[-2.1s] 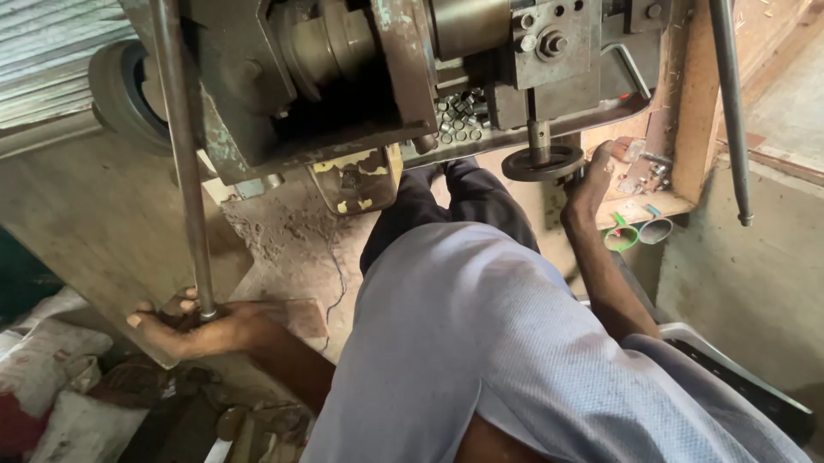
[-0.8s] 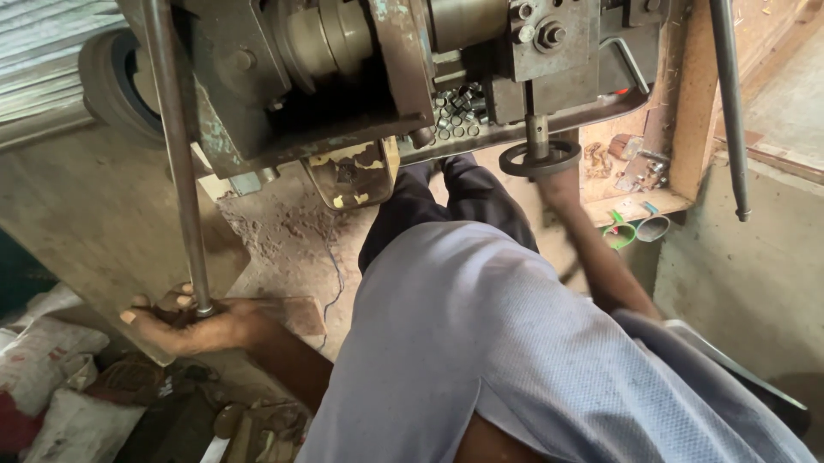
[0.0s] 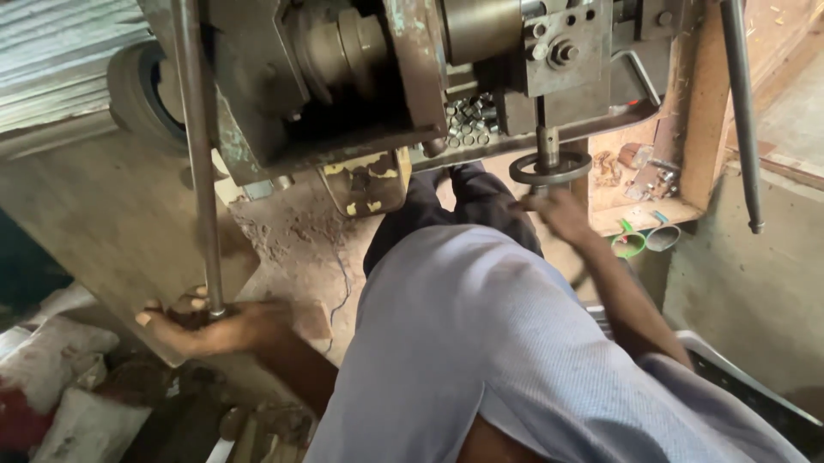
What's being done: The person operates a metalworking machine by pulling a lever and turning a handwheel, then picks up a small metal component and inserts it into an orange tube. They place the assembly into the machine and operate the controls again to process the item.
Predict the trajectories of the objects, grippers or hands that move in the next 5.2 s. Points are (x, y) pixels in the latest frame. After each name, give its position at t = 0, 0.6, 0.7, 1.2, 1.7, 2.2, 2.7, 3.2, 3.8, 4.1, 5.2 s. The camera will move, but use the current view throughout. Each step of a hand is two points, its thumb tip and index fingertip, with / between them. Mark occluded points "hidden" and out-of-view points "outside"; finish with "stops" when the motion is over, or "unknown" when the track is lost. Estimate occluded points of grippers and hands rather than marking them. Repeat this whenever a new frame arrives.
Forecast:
left hand: (185, 318)/(154, 312) (191, 314)/(158, 306) (195, 296)/(157, 312) (197, 305)/(161, 300) (205, 300)/(162, 302) (215, 295)/(154, 309) (228, 322)/(161, 315) (198, 288)/(155, 312) (195, 298)/(154, 305) (198, 296)/(156, 306) (213, 292)/(176, 320)
right hand: (518, 196)/(522, 192) (604, 153)/(576, 176) (613, 147)/(581, 169) (617, 141)/(582, 157) (561, 166)/(547, 191) (523, 195)/(519, 215) (512, 192)/(516, 189) (572, 170)/(556, 188) (628, 141)/(593, 168) (626, 140)/(584, 157) (539, 166)/(541, 164)

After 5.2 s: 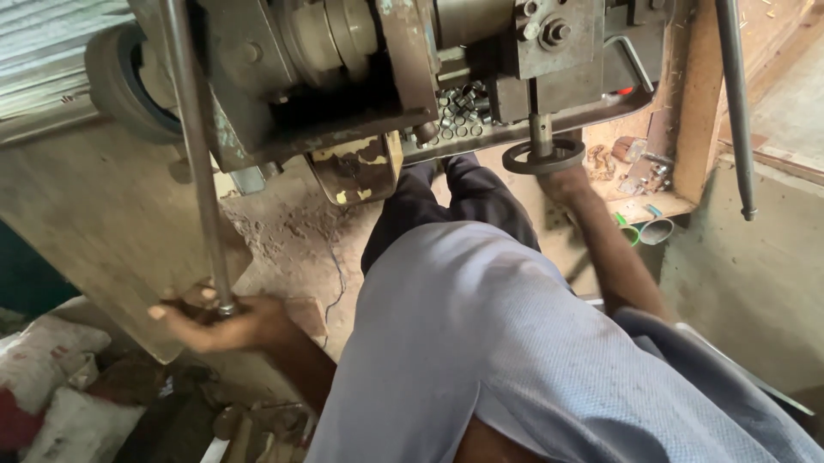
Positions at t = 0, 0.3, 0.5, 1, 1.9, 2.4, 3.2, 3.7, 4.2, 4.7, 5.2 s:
long steel lever: (200, 157) (189, 152) stops
left hand: (205, 289)/(167, 317) (200, 317)/(147, 307) (189, 308)/(147, 304) (173, 317)/(146, 301) (191, 307)/(144, 302) (197, 305)/(142, 299) (182, 306)/(146, 305) (188, 307)/(146, 309) (182, 311)/(147, 300) (182, 307)/(145, 298) (189, 305)/(145, 301)
right hand: (533, 161)/(535, 159) (500, 179)/(510, 173) (571, 171)/(573, 176) (609, 137)/(572, 159) (617, 131)/(568, 151) (556, 166)/(550, 172) (552, 186)/(545, 188) (585, 149)/(558, 167) (620, 131)/(587, 159) (617, 130)/(582, 157) (568, 159)/(562, 167)

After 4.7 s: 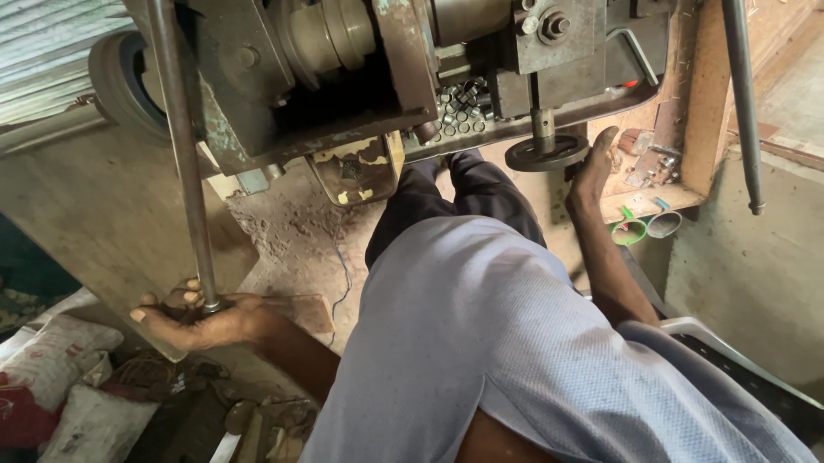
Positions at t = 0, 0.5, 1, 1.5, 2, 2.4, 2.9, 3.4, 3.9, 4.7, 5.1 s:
left hand: (184, 312)/(148, 304) (191, 310)/(147, 306) (200, 287)/(157, 323) (196, 312)/(145, 309) (184, 314)/(146, 305) (181, 315)/(150, 304) (184, 308)/(153, 301) (194, 304)/(151, 306) (185, 296)/(141, 314) (195, 301)/(149, 308) (187, 294)/(147, 310)
right hand: (616, 134)/(581, 160) (568, 162)/(562, 170) (538, 165)/(531, 155) (522, 178)/(516, 178) (612, 140)/(584, 160) (615, 136)/(573, 142) (536, 158)/(530, 172) (517, 185)/(514, 188) (514, 188)/(517, 182) (615, 144)/(580, 161) (618, 138)/(578, 156)

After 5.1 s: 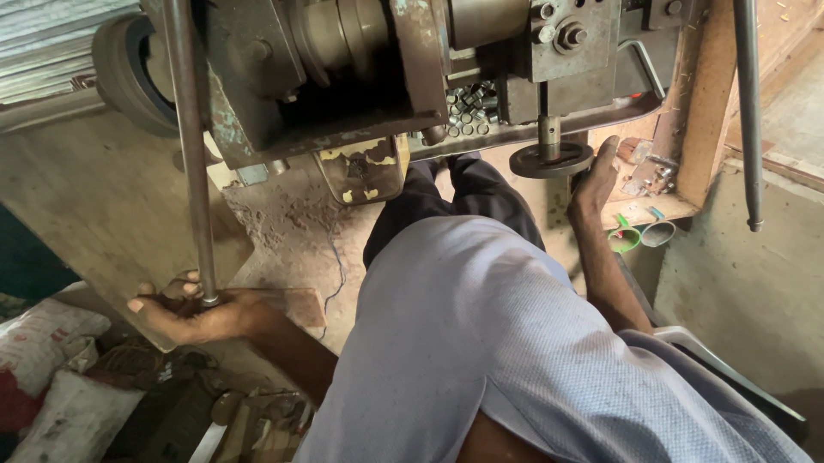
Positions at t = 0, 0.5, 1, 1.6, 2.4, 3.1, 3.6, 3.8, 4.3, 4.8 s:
left hand: (181, 286)/(140, 301) (192, 282)/(149, 310) (193, 287)/(143, 303) (196, 307)/(147, 305) (189, 291)/(148, 299) (192, 280)/(147, 302) (199, 306)/(150, 303) (225, 309)/(149, 311) (228, 293)/(149, 312) (198, 284)/(151, 309)
right hand: (619, 141)/(578, 157) (596, 152)/(567, 179) (566, 178)/(547, 182) (520, 189)/(519, 197) (617, 145)/(576, 156) (621, 139)/(576, 157) (547, 156)/(537, 161) (552, 184)/(533, 183) (506, 180)/(513, 182) (547, 181)/(540, 184)

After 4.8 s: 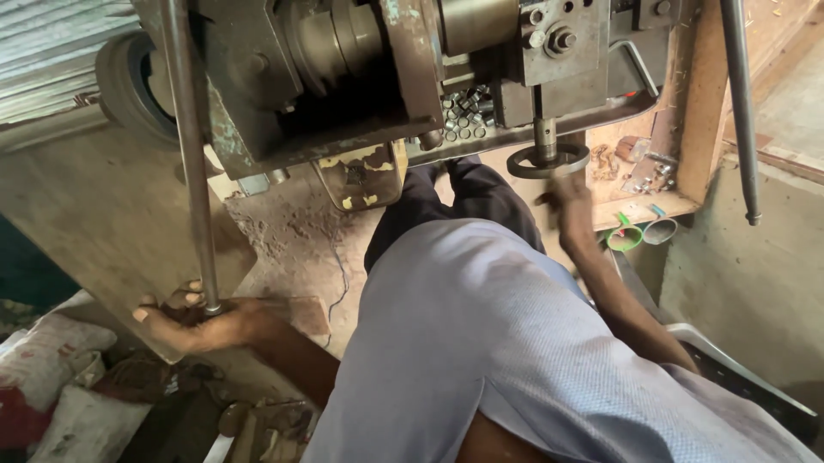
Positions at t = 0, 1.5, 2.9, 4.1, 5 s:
left hand: (198, 291)/(151, 316) (193, 300)/(152, 306) (197, 299)/(156, 312) (194, 299)/(160, 308) (203, 321)/(158, 315)
right hand: (545, 181)/(539, 184) (566, 166)/(561, 173) (619, 143)/(578, 159) (521, 167)/(523, 164) (564, 185)/(553, 184)

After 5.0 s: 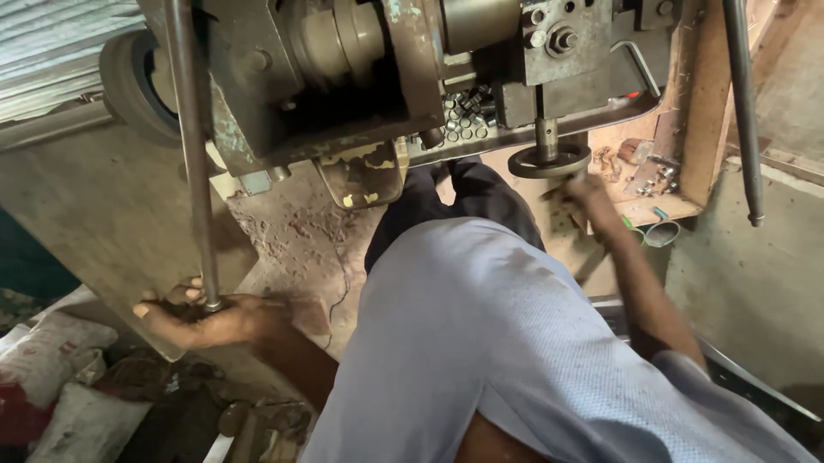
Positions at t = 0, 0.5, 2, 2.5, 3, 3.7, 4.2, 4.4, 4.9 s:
long steel lever: (196, 156) (202, 152) (198, 130) (191, 134) (199, 131) (190, 132) (187, 138) (188, 133) (207, 139)
left hand: (200, 313)/(154, 306) (190, 290)/(155, 300) (172, 282)/(139, 290) (154, 281)/(118, 304) (167, 291)/(142, 281) (132, 296)/(145, 270) (163, 300)/(141, 285) (132, 302)/(141, 274) (195, 284)/(158, 307)
right hand: (567, 185)/(556, 184) (605, 148)/(573, 168) (555, 175)/(543, 181) (525, 167)/(523, 165) (534, 168)/(524, 182) (622, 128)/(579, 157) (576, 152)/(552, 177) (511, 164)/(516, 163) (532, 166)/(533, 165)

